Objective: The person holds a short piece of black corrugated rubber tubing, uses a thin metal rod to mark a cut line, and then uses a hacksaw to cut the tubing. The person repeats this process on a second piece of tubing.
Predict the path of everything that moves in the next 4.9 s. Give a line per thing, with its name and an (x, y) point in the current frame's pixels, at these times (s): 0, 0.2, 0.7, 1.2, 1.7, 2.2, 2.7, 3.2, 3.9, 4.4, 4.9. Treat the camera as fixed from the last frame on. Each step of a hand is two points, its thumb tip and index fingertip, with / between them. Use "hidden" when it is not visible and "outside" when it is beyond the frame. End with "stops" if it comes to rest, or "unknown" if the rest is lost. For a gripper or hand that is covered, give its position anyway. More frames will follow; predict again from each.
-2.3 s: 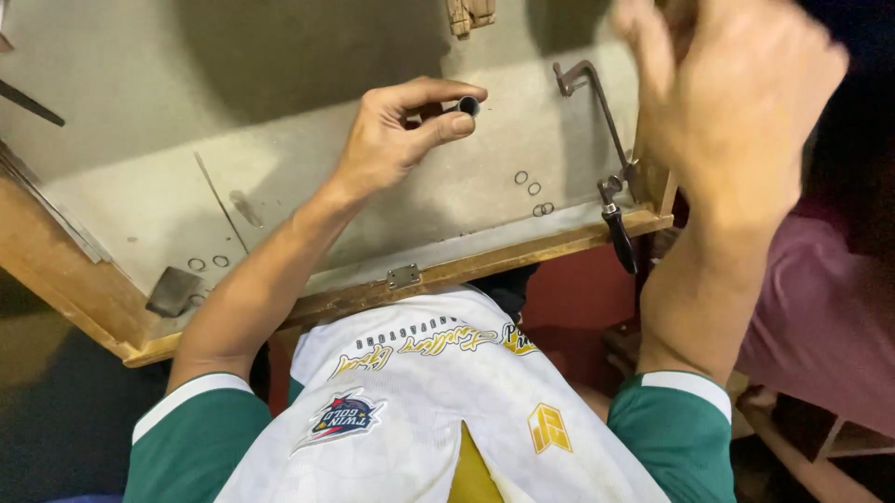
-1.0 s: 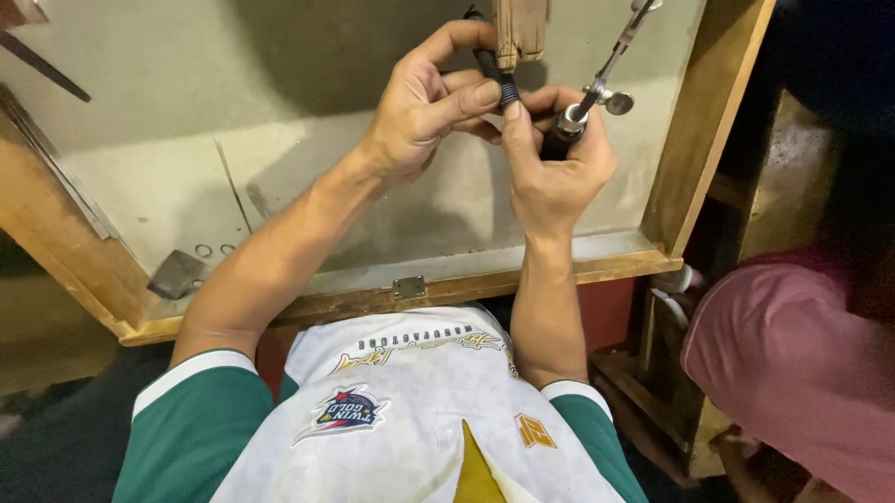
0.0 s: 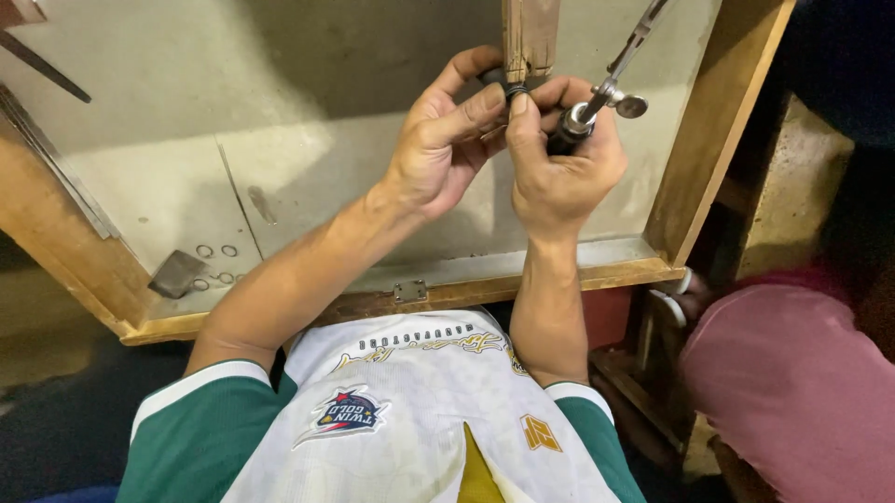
small hacksaw with black handle: (607, 87) (606, 82) (608, 80) (608, 74) (589, 170) (585, 151) (577, 151) (583, 162) (572, 148) (579, 163) (572, 188)
left hand: (497, 97)/(498, 59) (494, 91)/(497, 57) (497, 93)/(494, 46) (498, 91)/(493, 44) (499, 91)/(501, 40) (500, 92)/(500, 46) (500, 92)/(504, 39) stops
right hand: (524, 98)/(538, 97) (524, 94)/(535, 98) (522, 94)/(535, 98) (521, 93)/(536, 99) (521, 199)/(540, 151) (526, 181)/(532, 136) (517, 179)/(519, 140) (522, 181)/(526, 140) (517, 179)/(497, 182) (516, 183)/(519, 146) (515, 203)/(538, 161)

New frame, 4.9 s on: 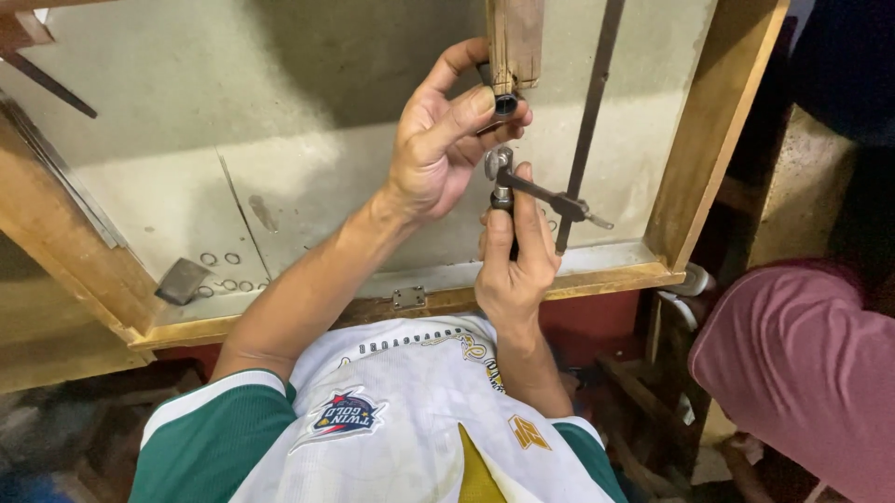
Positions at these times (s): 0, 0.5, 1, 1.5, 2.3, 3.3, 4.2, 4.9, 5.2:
small hacksaw with black handle: (557, 200) (532, 204) (520, 194) (520, 183) (520, 214) (522, 156) (517, 205) (519, 199) (521, 174)
left hand: (489, 104)/(490, 50) (488, 104)/(489, 50) (489, 102)/(491, 50) (488, 104)/(487, 49) (486, 95)/(488, 41) stops
right hand: (503, 213)/(526, 171) (495, 215)/(514, 183) (492, 212)/(513, 178) (490, 204)/(508, 170) (493, 232)/(502, 206) (495, 195)/(503, 166) (495, 225)/(501, 200) (496, 224)/(503, 198) (498, 212)/(505, 183)

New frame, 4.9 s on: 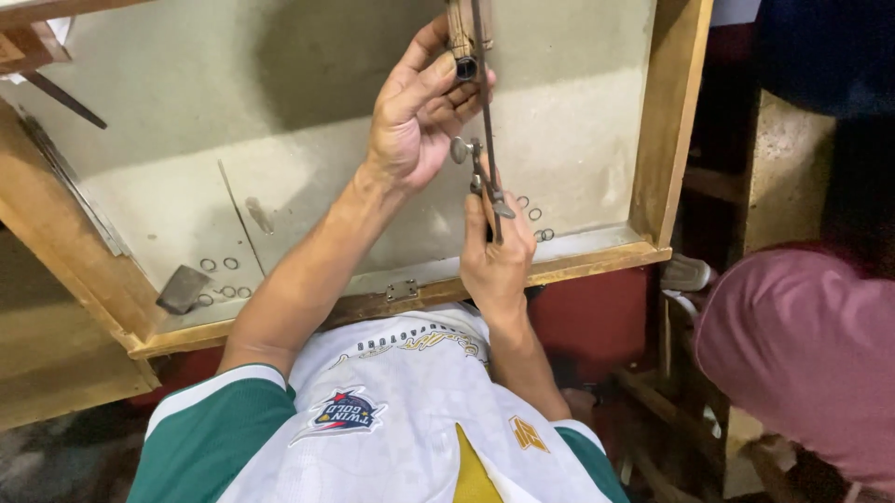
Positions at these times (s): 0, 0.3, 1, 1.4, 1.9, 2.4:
small hacksaw with black handle: (491, 168) (490, 143) (521, 223) (534, 229) (537, 230) (539, 221)
left hand: (452, 69)/(453, 23) (451, 67)/(454, 25) (445, 182)/(457, 141) (457, 194)/(467, 179) (448, 201)/(450, 197) (451, 215)/(444, 197)
right hand: (472, 193)/(476, 168) (472, 181)/(475, 152) (481, 256)/(492, 221) (475, 255)/(482, 219) (470, 246)/(477, 208) (475, 247)/(477, 204)

